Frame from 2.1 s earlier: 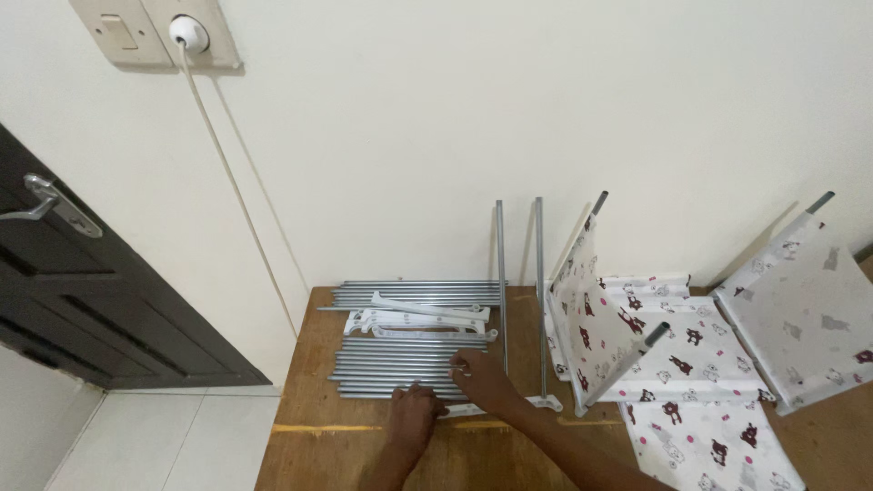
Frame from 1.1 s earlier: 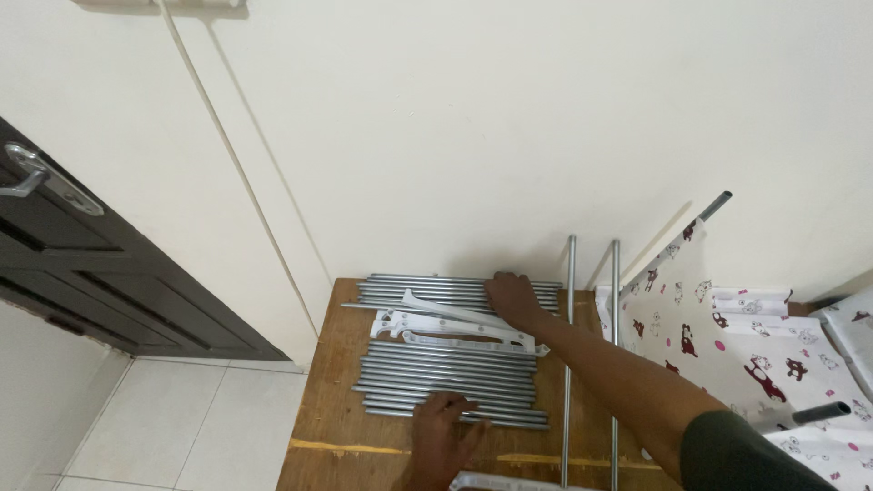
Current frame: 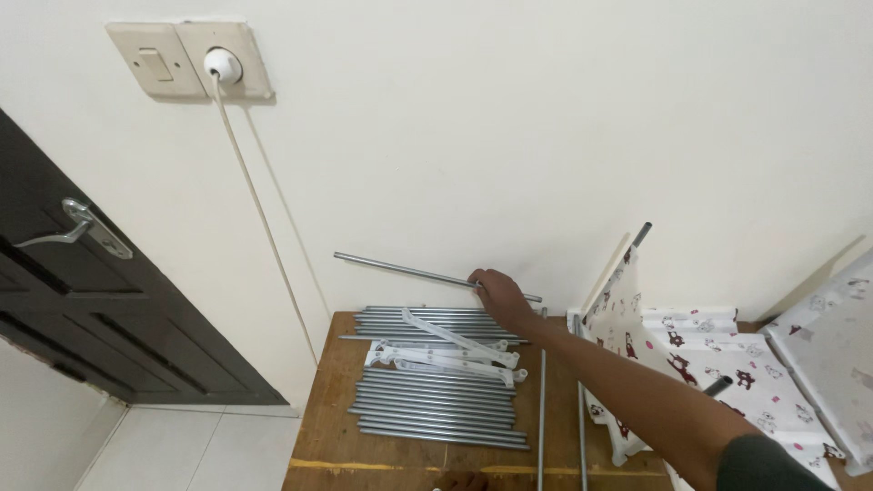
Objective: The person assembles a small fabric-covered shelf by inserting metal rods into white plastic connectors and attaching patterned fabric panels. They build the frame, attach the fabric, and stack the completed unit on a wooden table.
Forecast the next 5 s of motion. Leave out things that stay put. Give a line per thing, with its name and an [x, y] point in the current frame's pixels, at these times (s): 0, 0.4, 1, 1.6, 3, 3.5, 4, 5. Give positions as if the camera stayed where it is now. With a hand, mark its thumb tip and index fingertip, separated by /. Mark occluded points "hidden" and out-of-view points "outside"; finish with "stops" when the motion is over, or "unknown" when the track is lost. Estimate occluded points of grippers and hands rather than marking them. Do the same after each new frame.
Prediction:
white plastic connector with attached rods: outside outside [503, 484] [508, 476] [501, 478] [507, 484] [524, 489] [508, 472]
gray metal rod: [436, 277] [441, 323] [491, 313] [489, 355] [528, 409] [531, 403] [520, 440] [524, 434]
left hand: [493, 490]/[499, 487] outside/[465, 487] [468, 489]/[477, 481] outside/[464, 487] outside/[462, 488] outside/[475, 475] [503, 489]/[502, 476] [456, 490]/[459, 477]
right hand: [476, 288]/[473, 283] [505, 367]/[503, 362] [530, 394]/[544, 361] [541, 424]/[557, 439] [501, 468]/[509, 473] [503, 469]/[517, 472] [506, 465]/[500, 456] [508, 459]/[511, 454]

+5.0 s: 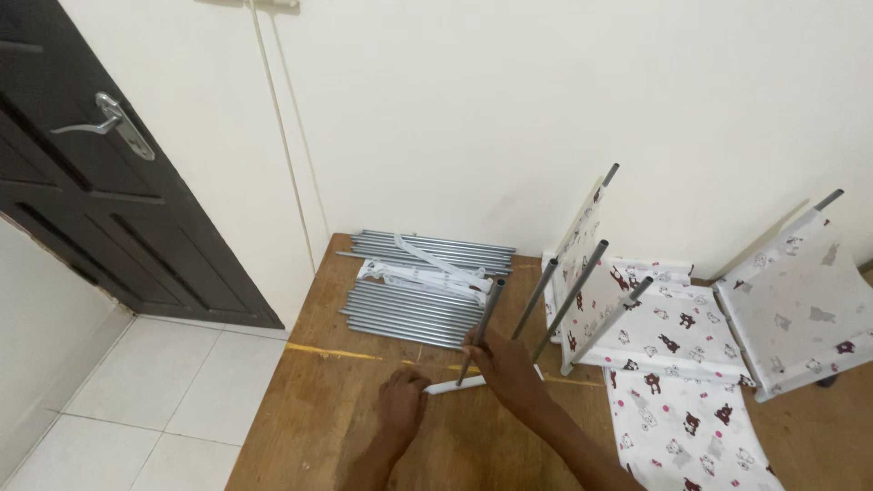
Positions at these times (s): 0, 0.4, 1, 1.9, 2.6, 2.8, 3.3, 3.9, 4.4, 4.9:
white plastic connector with attached rods: [471, 382] [474, 373] [480, 377] [488, 373] [486, 368] [487, 368] [499, 375] [480, 381] [478, 397] [477, 399]
gray metal rod: [482, 330] [491, 312] [497, 306] [518, 318] [511, 275] [513, 273] [533, 300] [490, 310] [484, 315] [484, 318]
gray metal rod: hidden hidden hidden hidden [441, 257] [439, 253] [459, 250] [430, 259] [457, 336] [452, 338]
left hand: [425, 393]/[428, 384] [432, 401]/[430, 372] [427, 383]/[435, 375] [430, 387]/[439, 368] [432, 380]/[444, 364] [433, 378]/[444, 363] [440, 388]/[449, 371] [425, 413]/[427, 396] [424, 431]/[426, 411] [426, 433]/[425, 413]
right hand: [466, 348]/[470, 346] [477, 328]/[480, 327] [492, 338]/[500, 358] [441, 262]/[439, 266] [448, 269]/[451, 265] [451, 266]/[452, 261] [461, 254]/[457, 252] [403, 301]/[412, 296] [439, 377]/[442, 375] [436, 376]/[438, 373]

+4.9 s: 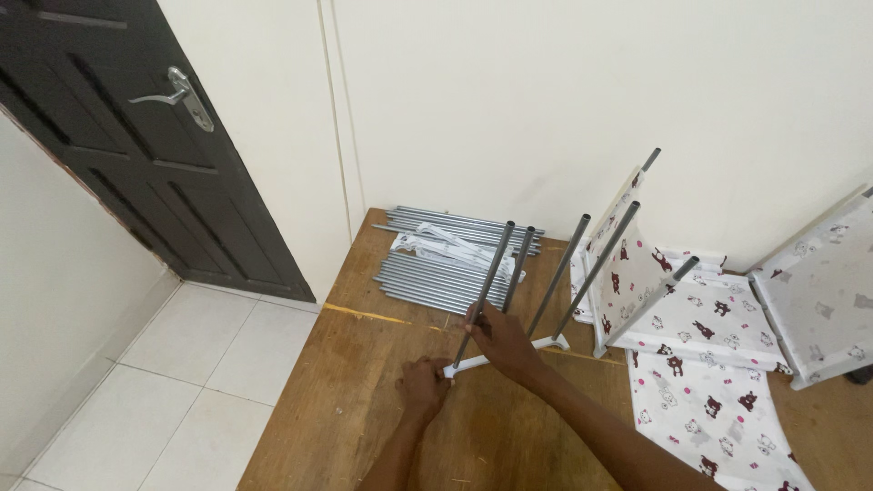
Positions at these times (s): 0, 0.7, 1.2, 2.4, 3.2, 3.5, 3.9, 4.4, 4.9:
white plastic connector with attached rods: [501, 357] [491, 355] [491, 355] [465, 317] [389, 378] [368, 391] [363, 379] [373, 379] hidden
gray metal rod: [513, 284] [513, 281] [514, 282] [585, 326] [515, 399] [475, 432] [461, 422] [471, 428] hidden
gray metal rod: [484, 292] [470, 298] [469, 303] [547, 361] [517, 452] [465, 479] [450, 468] [546, 489] hidden
left hand: [451, 383]/[451, 365] [459, 356]/[454, 345] [457, 359]/[455, 351] [469, 350]/[484, 319] [390, 352]/[398, 351] [368, 371]/[377, 371] [363, 366]/[367, 369] [479, 349]/[465, 320] [628, 335]/[593, 280]
right hand: [467, 324]/[469, 322] [457, 306]/[456, 304] [457, 309]/[452, 309] [716, 267]/[672, 246] [606, 341]/[577, 331] [594, 399]/[568, 404] [606, 402]/[591, 401] [645, 415]/[646, 401] [820, 405]/[839, 401]

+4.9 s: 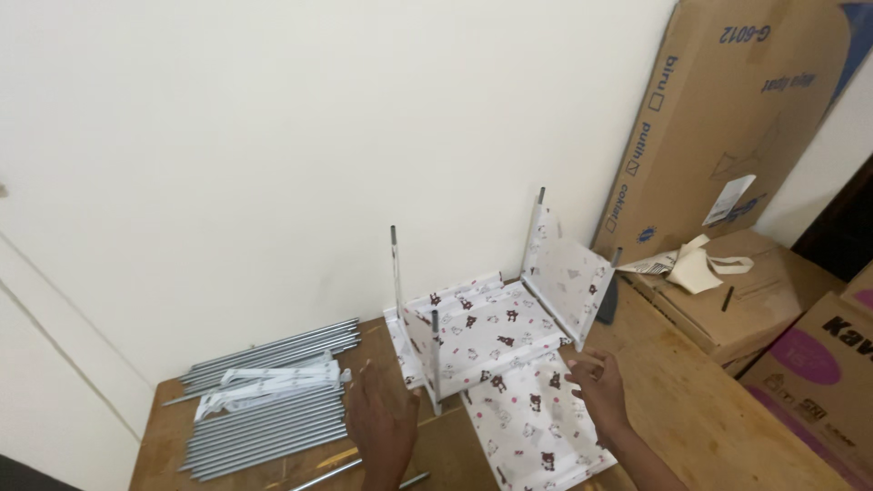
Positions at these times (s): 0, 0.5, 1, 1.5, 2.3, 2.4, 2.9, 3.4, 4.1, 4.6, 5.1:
assembled fabric-covered shelf section: [494, 334] [495, 331] [554, 330] [572, 338] [566, 337] [566, 337] [566, 337] [563, 341] [578, 337] [563, 346] [564, 339]
white bear-patterned fabric panel: hidden hidden [480, 311] [480, 311] [447, 325] [446, 325] [446, 319] [430, 326] [430, 337] [364, 383] [377, 466]
left hand: [418, 395]/[369, 363] [436, 332]/[422, 337] [491, 329]/[470, 317] [525, 357]/[501, 337] [435, 382]/[425, 378] [431, 386]/[424, 376] [403, 351]/[409, 348] [397, 360]/[399, 360] [343, 356]/[347, 344] [318, 455]/[318, 443] outside
right hand: [573, 364]/[585, 351] [583, 295]/[584, 305] [668, 305]/[660, 308] [691, 330]/[687, 334] [603, 390]/[598, 382] [599, 391]/[595, 382] [593, 402]/[584, 394] [489, 388]/[504, 365] [522, 332]/[529, 359] [490, 378]/[507, 364] [442, 458]/[451, 466]

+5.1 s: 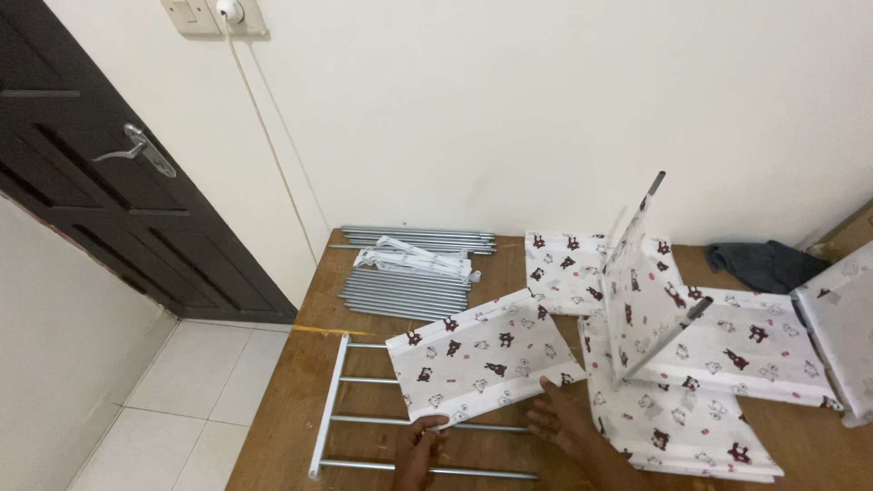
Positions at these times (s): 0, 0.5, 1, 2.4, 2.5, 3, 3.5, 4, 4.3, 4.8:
white plastic connector with attached rods: [330, 402] [327, 393] [282, 400] [203, 414] [205, 414] [207, 408] [209, 403] stops
gray metal rod: [430, 424] [403, 420] [381, 423] [317, 435] [318, 434] [320, 436] [317, 432] stops
gray metal rod: [428, 469] [417, 468] [374, 469] [317, 480] [338, 479] [315, 477] [291, 475] [298, 473] [295, 473] [290, 476]
white bear-patterned fabric panel: [484, 359] [541, 395] [541, 405] [504, 406] stops
left hand: [442, 431]/[447, 418] [347, 375]/[324, 364] [288, 391]/[285, 381] [220, 378]/[230, 391] [221, 379]/[231, 390] [224, 374]/[238, 378] [223, 368]/[239, 370] [225, 365]/[241, 368] stops
right hand: [543, 383]/[546, 393] [595, 432]/[600, 444] [591, 444]/[596, 443] [427, 367]/[421, 354] [425, 364]/[425, 354] [430, 348]/[434, 346] stops

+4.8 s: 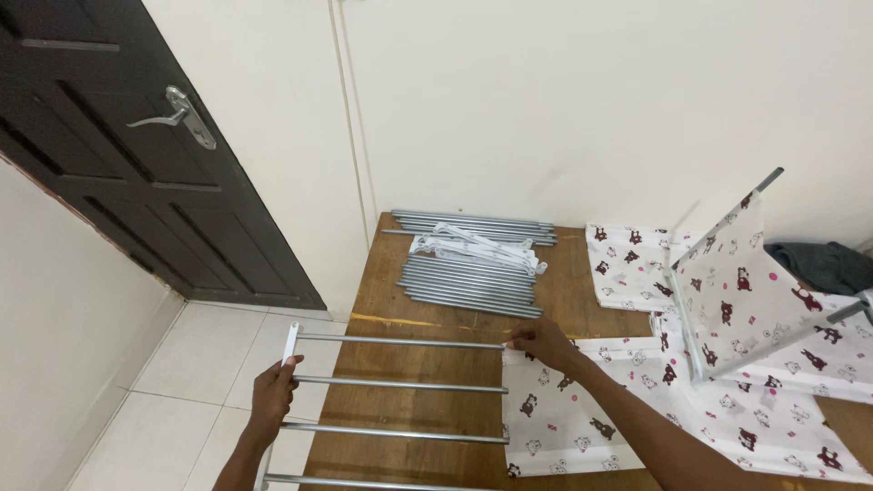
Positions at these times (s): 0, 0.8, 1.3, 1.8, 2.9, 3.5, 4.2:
white plastic connector with attached rods: [280, 402] [307, 392] [287, 388] [283, 393] [335, 398] [328, 393] [327, 374]
gray metal rod: [394, 432] [416, 418] [395, 418] [392, 425] [422, 404] [424, 402] [421, 389]
gray metal rod: [382, 484] [411, 466] [387, 468] [382, 476] [438, 448] [433, 441] [432, 423]
white bear-patterned fabric panel: [593, 405] [586, 398] [583, 383] [593, 379] [591, 376] [592, 367] [594, 368]
left hand: [292, 359]/[303, 362] [322, 357]/[317, 360] [294, 367]/[290, 348] [290, 369]/[285, 350] [467, 437]/[470, 409] [502, 443]/[506, 431] [513, 423]/[507, 419]
right hand: [510, 344]/[512, 344] [512, 368]/[508, 353] [545, 450]/[538, 428] [582, 387]/[582, 391] [545, 445]/[533, 421] [560, 416]/[554, 409] [563, 423]/[555, 416]

